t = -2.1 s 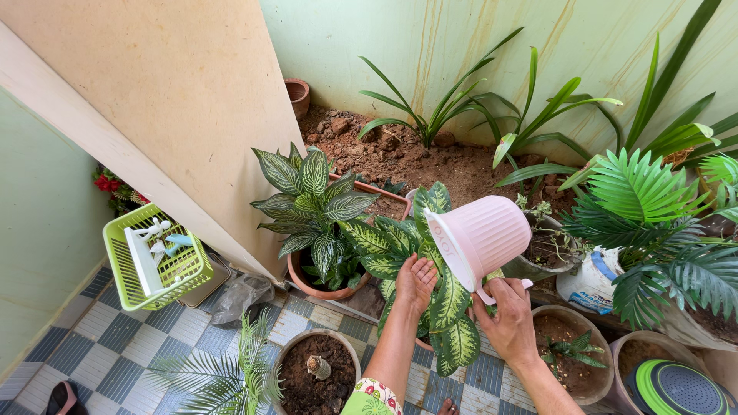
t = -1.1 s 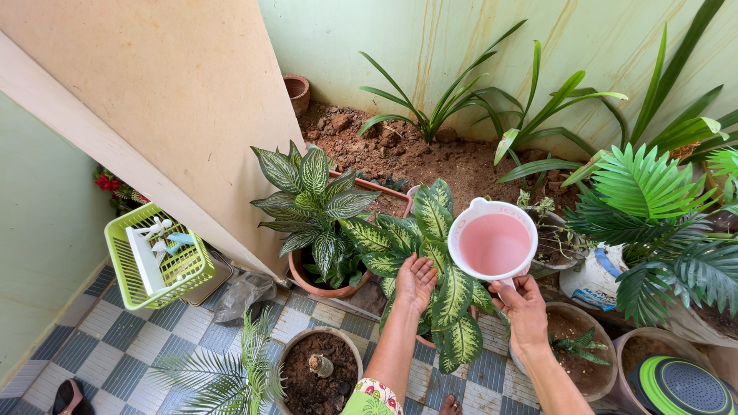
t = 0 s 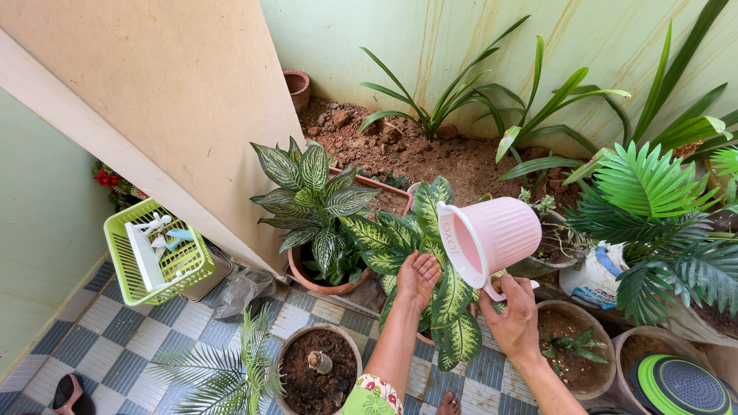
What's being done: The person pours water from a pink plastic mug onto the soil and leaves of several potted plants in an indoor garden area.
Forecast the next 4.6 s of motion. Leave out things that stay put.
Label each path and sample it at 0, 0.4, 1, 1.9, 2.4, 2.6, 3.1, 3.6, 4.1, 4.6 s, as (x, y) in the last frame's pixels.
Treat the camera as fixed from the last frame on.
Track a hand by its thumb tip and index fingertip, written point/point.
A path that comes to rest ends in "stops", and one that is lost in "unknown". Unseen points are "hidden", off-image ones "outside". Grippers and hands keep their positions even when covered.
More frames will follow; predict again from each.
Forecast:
pink plastic mug: (490, 240) (483, 238) (476, 237) (479, 237) (498, 239) (496, 238) (490, 237) (476, 234) (470, 233) (487, 238)
right hand: (483, 293)/(494, 292) (476, 297)/(487, 296) (473, 299)/(481, 295) (474, 293)/(485, 294) (501, 277)/(509, 275) (498, 279)/(507, 277) (484, 285)/(500, 288) (474, 295)/(482, 292) (470, 297)/(479, 292) (484, 287)/(498, 290)

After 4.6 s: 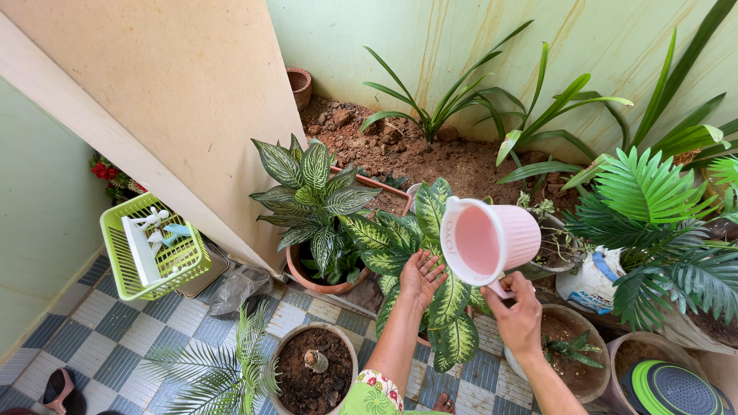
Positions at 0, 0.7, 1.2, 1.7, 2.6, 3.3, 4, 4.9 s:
pink plastic mug: (490, 241) (497, 243) (486, 238) (474, 236) (489, 238) (495, 239) (478, 236) (474, 236)
right hand: (486, 290)/(501, 294) (491, 290)/(504, 290) (479, 296)/(488, 292) (476, 300)/(484, 294) (484, 288)/(500, 291) (488, 287)/(504, 291) (474, 298)/(482, 294) (474, 297)/(482, 291)

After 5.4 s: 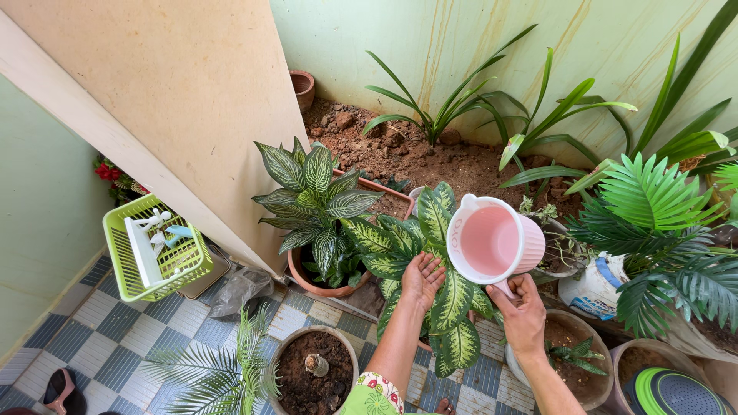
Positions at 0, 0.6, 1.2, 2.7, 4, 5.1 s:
pink plastic mug: (495, 240) (495, 241) (485, 238) (494, 240) (477, 237) (495, 241)
right hand: (491, 287)/(502, 289) (486, 291)/(502, 294) (478, 299)/(487, 295) (484, 292)/(497, 294) (474, 301)/(483, 294) (487, 292)/(502, 294)

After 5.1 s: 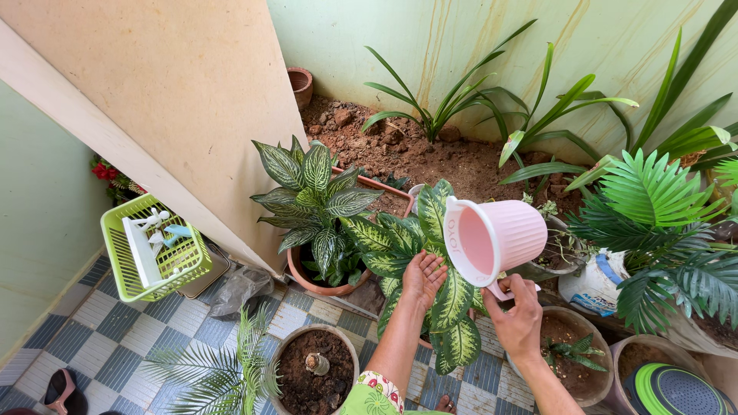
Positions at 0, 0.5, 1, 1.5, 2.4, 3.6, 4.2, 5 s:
pink plastic mug: (494, 240) (483, 237) (477, 236) (478, 237) (500, 243) (477, 250) (497, 255) (504, 255)
right hand: (486, 290)/(501, 293) (478, 298)/(487, 295) (475, 299)/(484, 294) (476, 299)/(485, 294) (488, 292)/(503, 297) (468, 313)/(478, 309) (486, 307)/(499, 312) (496, 304)/(512, 307)

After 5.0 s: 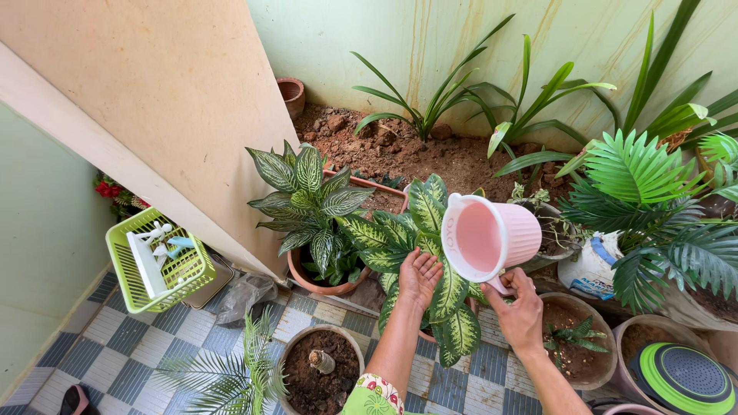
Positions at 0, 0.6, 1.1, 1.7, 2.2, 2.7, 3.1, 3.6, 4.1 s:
pink plastic mug: (490, 237) (467, 236) (466, 238) (490, 242) (479, 243) (465, 242) (461, 243) (463, 242) (481, 246)
right hand: (485, 286)/(501, 287) (471, 295)/(481, 291) (470, 296)/(479, 292) (492, 289)/(503, 289) (471, 296)/(485, 298) (458, 302)/(467, 302) (455, 305)/(463, 301) (456, 306)/(464, 302) (472, 298)/(483, 298)

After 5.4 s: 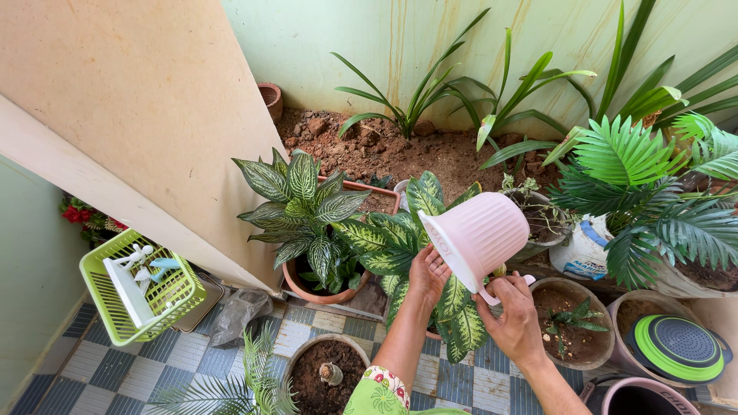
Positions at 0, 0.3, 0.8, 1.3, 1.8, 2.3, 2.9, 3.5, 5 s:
pink plastic mug: (477, 237) (476, 238) (475, 238) (484, 237) (499, 240) (495, 236) (481, 234) (485, 234) (491, 230)
right hand: (478, 298)/(488, 295) (479, 299)/(487, 295) (480, 299)/(487, 295) (481, 295)/(492, 293) (500, 284)/(510, 285) (492, 290)/(503, 289) (485, 295)/(493, 291) (491, 295)/(499, 291) (497, 290)/(507, 286)

